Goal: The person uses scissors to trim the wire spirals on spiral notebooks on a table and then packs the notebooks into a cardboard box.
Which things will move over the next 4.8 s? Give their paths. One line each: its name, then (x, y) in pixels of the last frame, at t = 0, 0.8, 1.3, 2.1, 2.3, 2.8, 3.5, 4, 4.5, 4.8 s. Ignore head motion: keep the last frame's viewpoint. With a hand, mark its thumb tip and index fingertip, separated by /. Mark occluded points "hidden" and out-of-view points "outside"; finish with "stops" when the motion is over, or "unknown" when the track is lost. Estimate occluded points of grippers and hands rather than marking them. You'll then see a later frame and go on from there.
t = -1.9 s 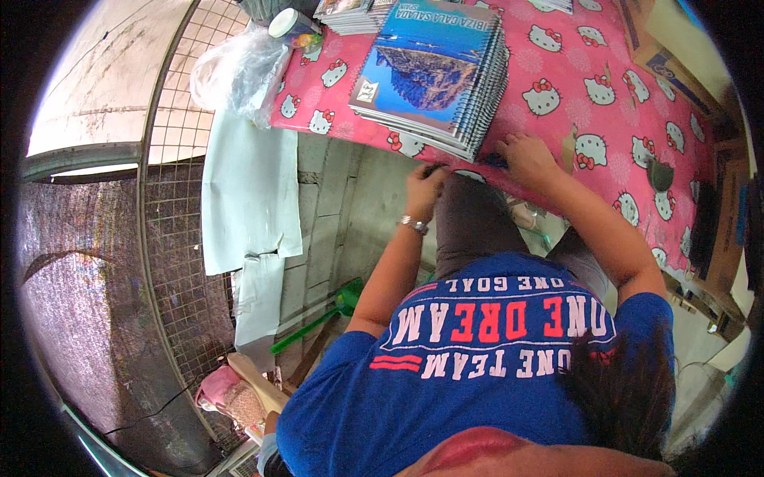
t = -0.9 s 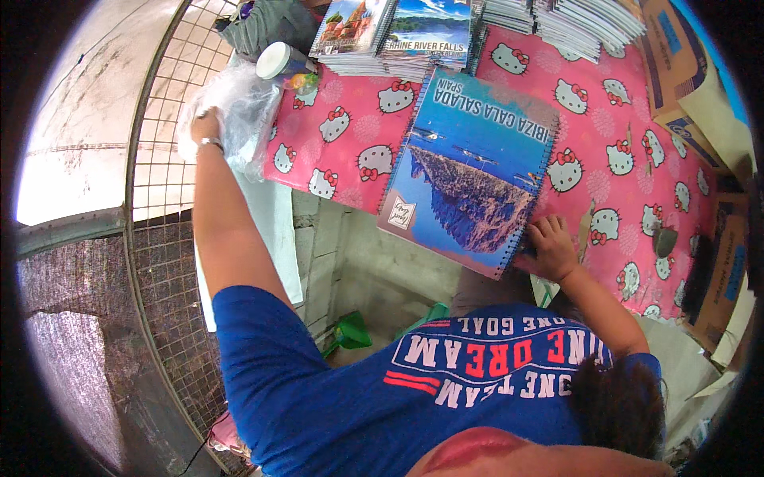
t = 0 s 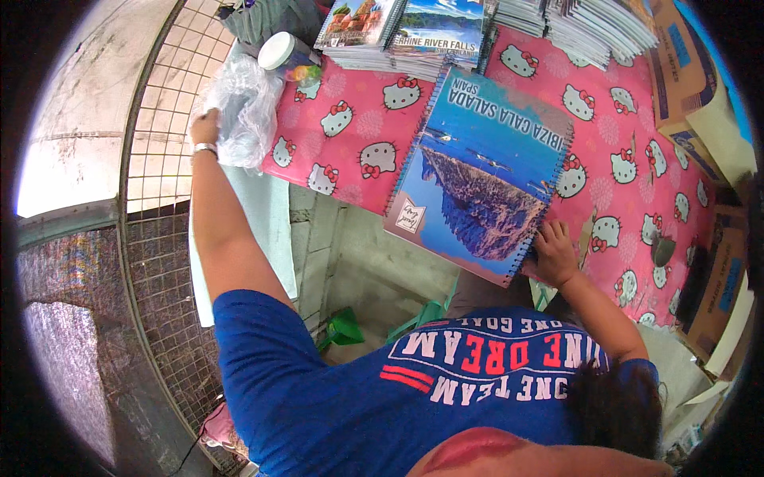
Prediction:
blue-handled wire cutters: (534, 253) (538, 253) hidden hidden hidden hidden (537, 255) (529, 251) (537, 230) (531, 267)
clear plastic bag: (241, 112) (274, 103) (265, 111) (269, 111) (246, 108) (265, 101) (267, 106) (258, 109) (272, 113) (272, 113)
left hand: (216, 109)/(212, 116) (257, 90)/(244, 86) (269, 131)/(258, 112) (320, 134)/(304, 134) (294, 109)/(279, 113) (312, 123)/(299, 120) (295, 117)/(285, 108) (286, 117)/(263, 108) (334, 152)/(331, 137) (518, 211)/(516, 185)
right hand: (523, 259)/(532, 235) (523, 259)/(537, 236) (521, 260)/(535, 236) (521, 264)/(536, 236) (521, 263)/(537, 236) (520, 264)/(536, 235) (523, 261)/(537, 234) (526, 260)/(535, 233) (530, 247)/(541, 221) (520, 282)/(537, 253)

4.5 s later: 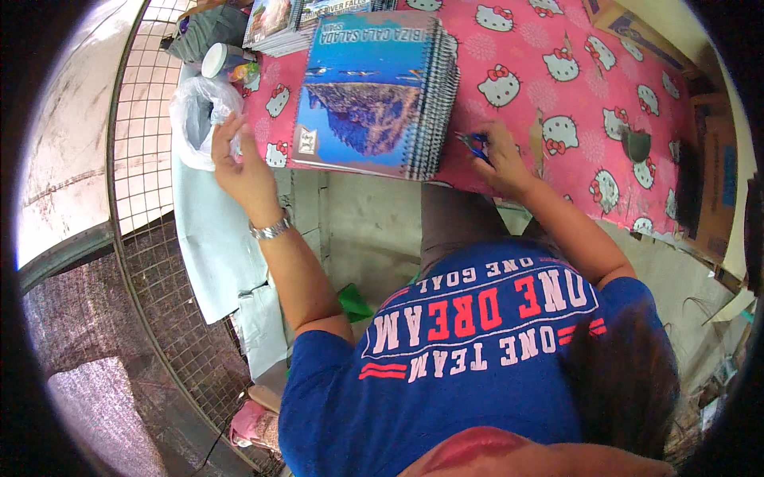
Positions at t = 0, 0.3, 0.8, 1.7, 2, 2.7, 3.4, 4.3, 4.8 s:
blue-handled wire cutters: (474, 145) (457, 171) (437, 175) (447, 169) (446, 168) (445, 183) (447, 165) stops
left hand: (248, 129)/(244, 118) (391, 106)/(376, 83) (407, 117)/(391, 73) (407, 131)/(400, 78) (409, 134)/(402, 86) stops
right hand: (473, 165)/(475, 135) (455, 192)/(454, 153) (436, 198)/(434, 157) (447, 195)/(440, 162) (450, 193)/(443, 158) (444, 198)/(435, 176) (449, 182)/(446, 153) stops

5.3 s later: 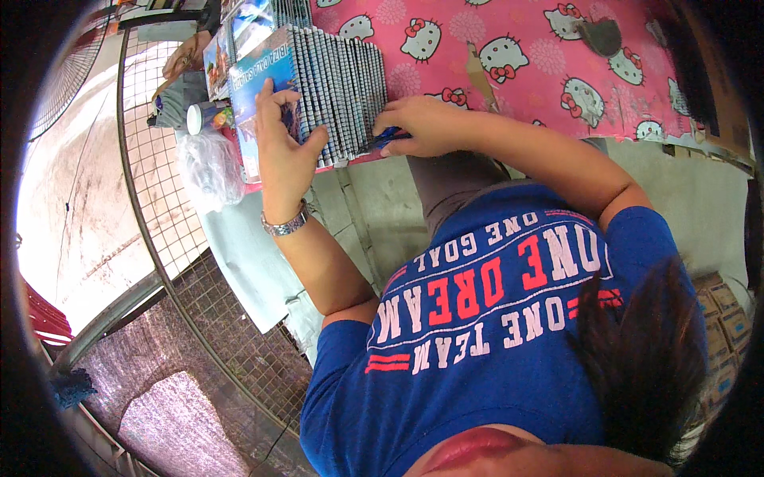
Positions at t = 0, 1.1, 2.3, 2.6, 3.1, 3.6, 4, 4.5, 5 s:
blue-handled wire cutters: (387, 137) (399, 135) (400, 130) (405, 129) (402, 127) (400, 129) (406, 128) stops
right hand: (389, 154)/(388, 134) (402, 151)/(393, 130) (404, 153)/(401, 137) (399, 146)/(400, 128) (403, 149)/(402, 132) (408, 149)/(405, 131) (417, 145)/(400, 120) stops

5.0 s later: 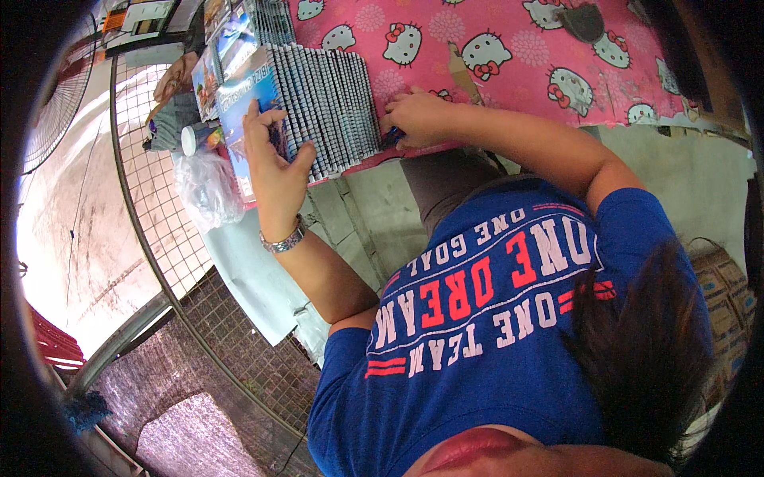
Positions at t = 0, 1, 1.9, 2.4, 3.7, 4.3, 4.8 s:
stack of Ibiza spiral notebooks: (295, 110) (295, 110) (293, 111) (296, 127) (303, 91) (322, 92) (351, 101)
blue-handled wire cutters: (392, 136) (396, 137) (425, 77) stops
left hand: (306, 145)/(282, 115) (308, 143)/(283, 112) (282, 150)/(295, 137) (376, 163)/(360, 153) (333, 168)/(340, 155) (251, 156)/(245, 162) (206, 119)/(188, 140)
right hand: (403, 150)/(391, 130) (406, 147)/(396, 125) (368, 106)/(370, 88) (339, 61)/(341, 75) (367, 28)/(365, 41) (374, 56)/(372, 54) (402, 77)/(402, 75)

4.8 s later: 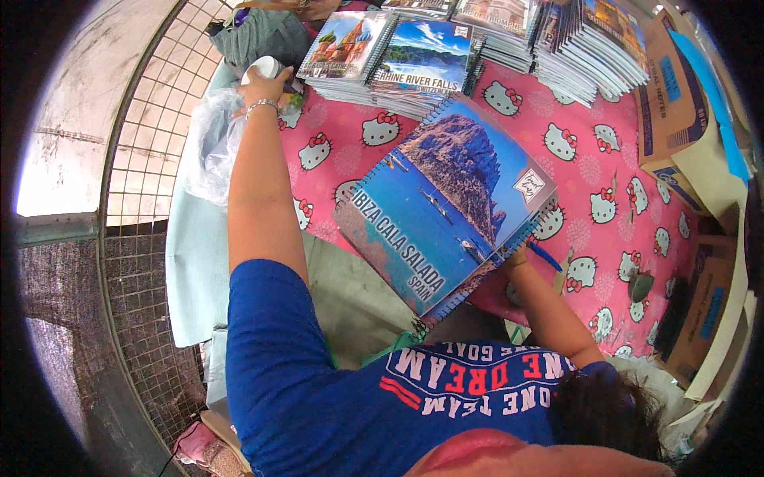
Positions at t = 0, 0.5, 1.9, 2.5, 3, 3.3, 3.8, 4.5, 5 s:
stack of Ibiza spiral notebooks: (449, 205) (447, 195) (433, 198) (431, 184) (421, 184) (422, 188) (478, 206) stops
blue-handled wire cutters: (543, 255) (543, 255) (543, 255) (543, 255) (527, 255) (522, 254) (508, 274) (503, 286) (502, 294)
jar with white lid: (277, 81) (263, 73) (247, 167) stops
left hand: (291, 69)/(251, 68) (283, 67)/(243, 63) (183, 170)/(175, 169) (188, 167)/(201, 163) (386, 251)/(396, 234) (380, 253)/(405, 241) (421, 278)/(439, 272) (456, 283)/(448, 280) (455, 282)/(449, 274)
right hand: (501, 223)/(494, 213) (514, 208)/(496, 196) (501, 207)/(489, 194) (512, 196)/(493, 184) (520, 259)/(537, 229) (521, 269)/(534, 236) (486, 278)/(484, 259) (509, 269)/(512, 252) (514, 267)/(514, 256)

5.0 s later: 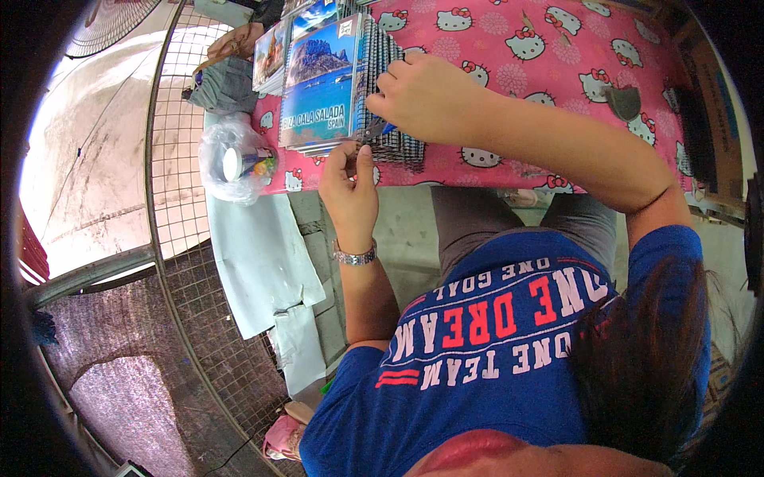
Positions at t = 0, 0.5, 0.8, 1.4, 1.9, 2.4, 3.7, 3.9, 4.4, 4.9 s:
blue-handled wire cutters: (382, 129) (385, 126) (393, 120) (402, 124) (405, 126) (404, 131) (408, 135) (411, 135) (410, 137) (416, 140)
left hand: (365, 148)/(362, 146) (361, 151)/(363, 148) (354, 153)/(357, 150) (368, 156)/(368, 152) (379, 157)/(377, 153) (385, 156)/(382, 152) (387, 159)/(386, 158) (385, 158)/(384, 158) (392, 157)/(392, 156) (400, 160)/(393, 157)
right hand: (402, 111)/(395, 103) (405, 107)/(396, 100) (412, 106)/(404, 99) (414, 109)/(404, 102) (415, 111)/(409, 104) (417, 117)/(411, 108) (417, 123)/(415, 118) (424, 126)/(420, 120) (427, 130)/(426, 123) (433, 129)/(432, 123)

